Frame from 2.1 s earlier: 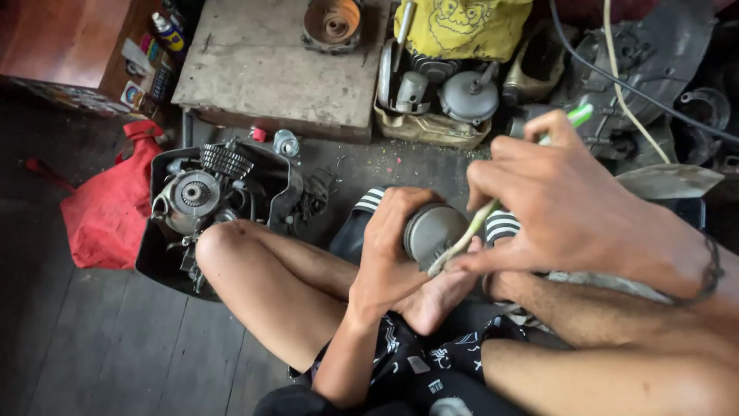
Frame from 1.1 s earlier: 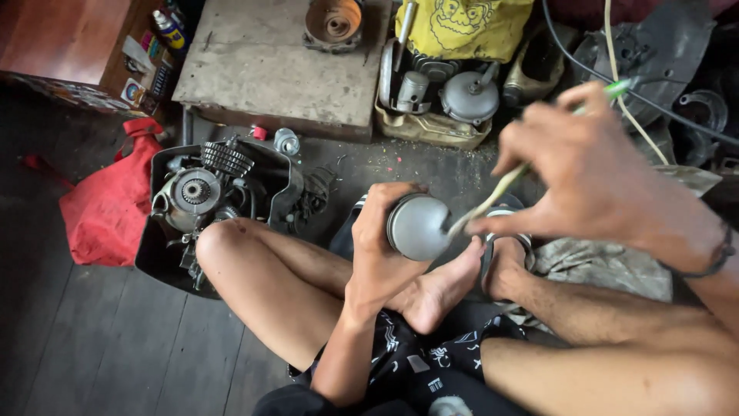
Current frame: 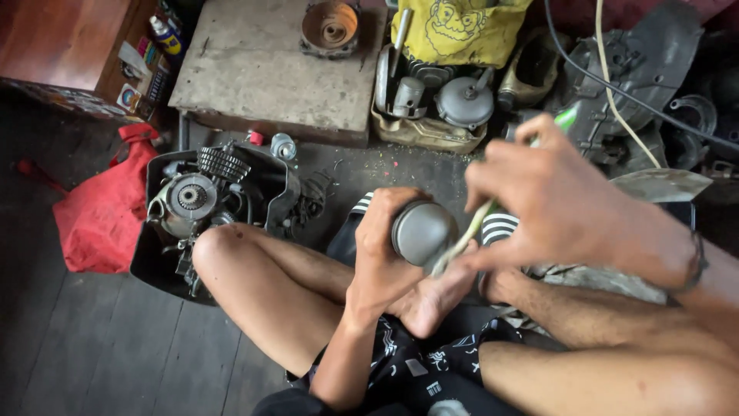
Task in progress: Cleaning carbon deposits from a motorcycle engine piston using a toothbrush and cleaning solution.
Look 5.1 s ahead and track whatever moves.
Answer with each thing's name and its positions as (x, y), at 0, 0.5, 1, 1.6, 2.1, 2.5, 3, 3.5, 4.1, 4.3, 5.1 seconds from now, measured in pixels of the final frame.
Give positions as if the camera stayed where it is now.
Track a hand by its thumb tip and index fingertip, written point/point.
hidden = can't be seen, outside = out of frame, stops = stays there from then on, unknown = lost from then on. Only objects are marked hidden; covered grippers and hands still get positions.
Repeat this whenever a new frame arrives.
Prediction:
gray metal piston: (423, 232) (430, 236) (428, 235) (439, 240) (439, 246) (441, 242) (438, 247) (435, 242) (441, 246) stops
green and white toothbrush: (494, 200) (508, 193) (524, 162) (509, 189) (511, 187) (495, 207) (504, 191) (505, 170) (515, 170) (500, 201) (511, 184)
left hand: (444, 246)/(425, 200) (461, 258)/(436, 204) (447, 250)/(431, 203) (466, 261)/(446, 209) (472, 281)/(448, 213) (476, 273)/(448, 212) (473, 277)/(448, 215) (471, 261)/(441, 211) (471, 272)/(448, 214) (478, 276)/(456, 219) (477, 285)/(458, 219)
right hand: (457, 272)/(482, 209) (466, 258)/(490, 201) (478, 220)/(510, 169) (466, 257)/(493, 196) (467, 253)/(494, 195) (458, 276)/(485, 216) (462, 253)/(492, 196) (464, 235)/(493, 185) (472, 232)/(507, 181) (460, 271)/(495, 214) (465, 253)/(502, 191)

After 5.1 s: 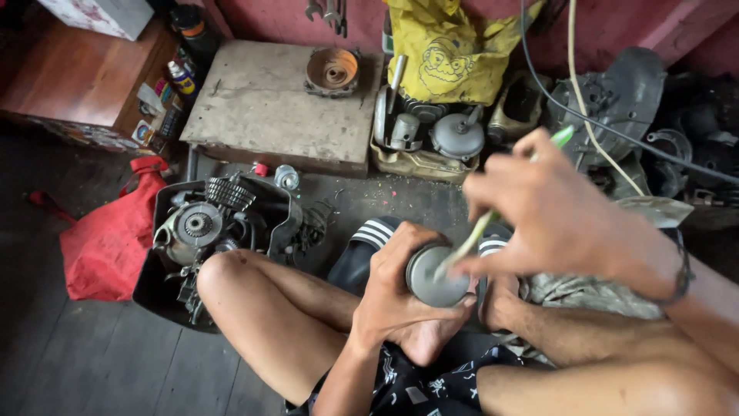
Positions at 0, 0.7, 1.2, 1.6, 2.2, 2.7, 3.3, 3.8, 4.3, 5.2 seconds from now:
gray metal piston: (436, 274) (438, 273) (434, 271) (437, 270) (440, 275) (443, 274) (443, 273) (441, 271) (432, 271) (413, 273)
green and white toothbrush: (493, 213) (482, 230) (500, 202) (489, 230) (496, 222) (512, 210) (500, 219) (508, 199) (486, 220) (497, 203)
left hand: (467, 309)/(447, 246) (471, 304)/(449, 248) (466, 301)/(443, 242) (464, 294)/(446, 242) (470, 301)/(449, 246) (472, 309)/(451, 240) (467, 302)/(451, 241) (463, 295)/(445, 239) (462, 300)/(443, 241) (454, 296)/(417, 243)
right hand: (455, 277)/(486, 219) (451, 298)/(478, 236) (460, 268)/(494, 212) (452, 293)/(477, 236) (457, 288)/(485, 226) (471, 275)/(504, 220) (459, 291)/(488, 226) (462, 258)/(495, 206) (451, 286)/(481, 225) (457, 266)/(487, 204)

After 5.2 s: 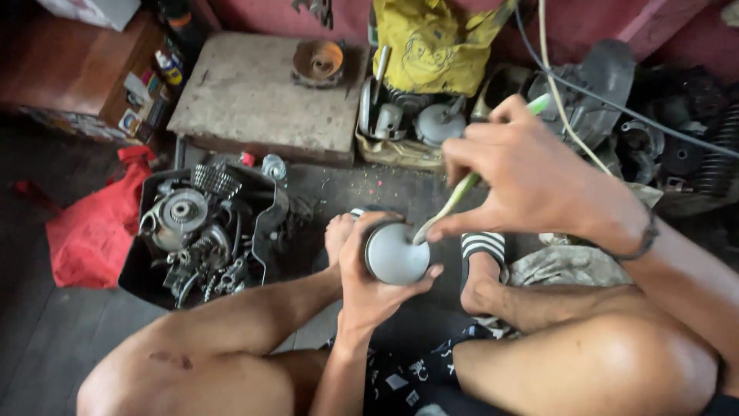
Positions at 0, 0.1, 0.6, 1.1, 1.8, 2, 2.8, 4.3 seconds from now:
gray metal piston: (396, 252) (394, 253) (398, 249) (420, 250) (430, 252) (423, 260) (447, 128) (440, 160)
green and white toothbrush: (472, 178) (464, 207) (474, 202) (502, 179) (505, 207) (495, 223) (528, 121) (547, 126)
left hand: (436, 273)/(399, 222) (435, 280)/(398, 223) (435, 277)/(398, 217) (461, 274)/(423, 218) (462, 282)/(432, 220) (454, 285)/(425, 228) (452, 186)/(467, 94) (455, 196)/(461, 127)
right hand: (436, 241)/(463, 180) (435, 270)/(458, 213) (439, 269)/(467, 208) (457, 246)/(492, 184) (469, 284)/(493, 217) (463, 299)/(486, 229) (479, 191)/(517, 128) (481, 186)/(531, 139)

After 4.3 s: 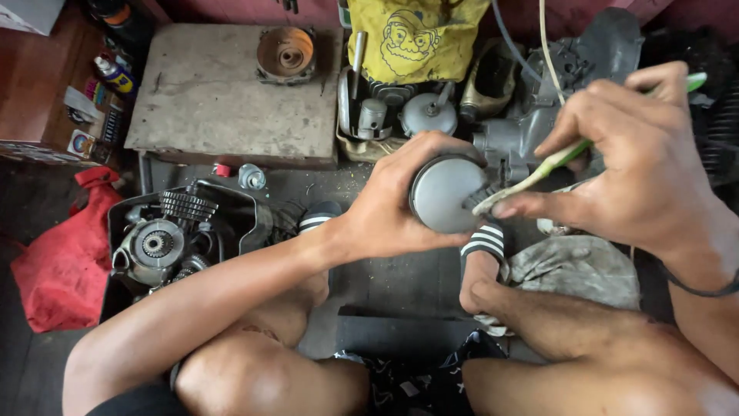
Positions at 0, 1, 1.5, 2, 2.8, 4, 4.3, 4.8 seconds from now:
gray metal piston: (448, 193) (435, 199) (429, 210) (435, 215) (442, 231) (443, 225) (442, 229) (441, 222)
green and white toothbrush: (573, 151) (547, 178) (540, 179) (549, 171) (544, 164) (546, 163) (552, 162) (526, 186)
left hand: (466, 232)/(472, 156) (455, 240)/(460, 164) (450, 254)/(456, 178) (448, 260)/(459, 186) (437, 263)/(457, 199) (444, 249)/(460, 190) (438, 252)/(454, 197) (441, 246)/(464, 193)
right hand: (496, 220)/(553, 165) (467, 250)/(524, 187) (473, 261)/(518, 189) (470, 249)/(528, 183) (464, 237)/(519, 172) (464, 231)/(520, 174) (464, 236)/(525, 172) (453, 260)/(500, 191)

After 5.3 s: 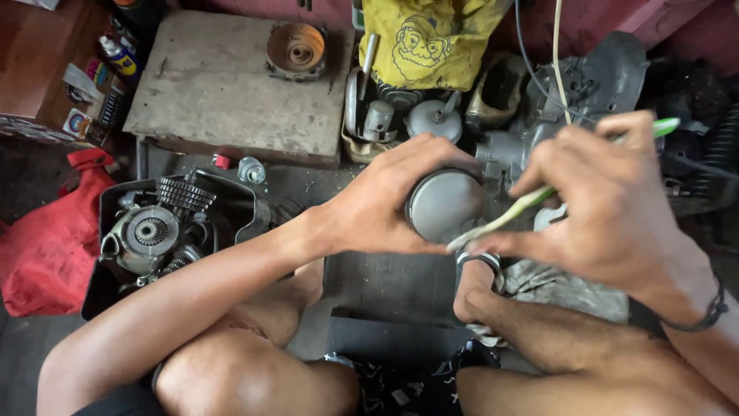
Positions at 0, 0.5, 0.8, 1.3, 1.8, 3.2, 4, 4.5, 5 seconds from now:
gray metal piston: (445, 206) (441, 199) (438, 199) (438, 195) (437, 201) (443, 195) (444, 190) (433, 176) (414, 167)
green and white toothbrush: (550, 190) (576, 174) (580, 172) (566, 173) (545, 188) (573, 155) (531, 171) (510, 190) (515, 170)
left hand: (452, 242)/(472, 171) (449, 241)/(465, 163) (449, 243)/(463, 164) (450, 239)/(462, 164) (449, 246)/(465, 171) (451, 238)/(472, 170) (457, 229)/(472, 159) (459, 205)/(460, 140) (446, 199)/(440, 123)
right hand: (473, 264)/(526, 203) (485, 240)/(543, 178) (487, 238)/(547, 177) (477, 240)/(539, 183) (474, 255)/(525, 200) (487, 227)/(546, 164) (468, 239)/(511, 178) (477, 218)/(492, 191) (507, 183)/(525, 132)

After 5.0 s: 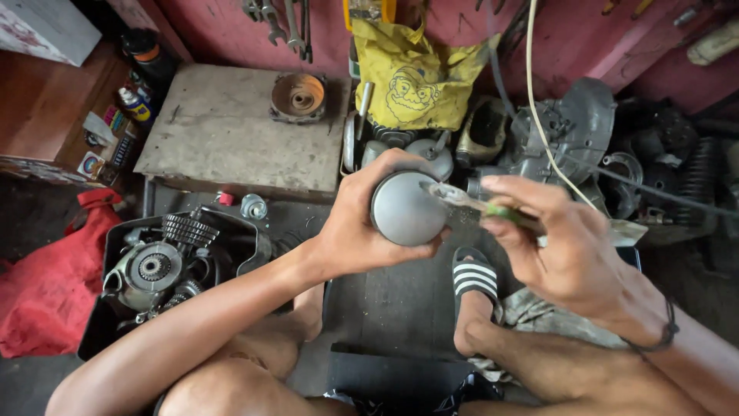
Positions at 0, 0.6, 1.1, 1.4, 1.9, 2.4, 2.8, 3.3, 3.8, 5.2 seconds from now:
gray metal piston: (408, 208) (410, 203) (414, 207) (417, 211) (417, 213) (416, 212) (419, 215) (417, 215) (418, 218) (426, 222)
green and white toothbrush: (497, 210) (488, 240) (497, 222) (501, 230) (502, 214) (505, 223) (504, 233) (512, 216) (498, 241) (487, 253)
left hand: (437, 236)/(429, 170) (430, 239)/(428, 168) (436, 240)/(433, 172) (434, 247)/(438, 179) (441, 244)/(438, 180) (442, 244)/(438, 182) (436, 251)/(440, 186) (443, 247)/(437, 182) (438, 260)/(440, 186) (437, 258)/(447, 195)
right hand: (492, 222)/(503, 178) (502, 273)/(436, 236) (520, 253)/(456, 224) (517, 258)/(451, 232) (512, 240)/(448, 202) (522, 244)/(451, 219) (516, 249)/(447, 231) (527, 241)/(459, 209) (510, 271)/(439, 239) (512, 283)/(427, 250)

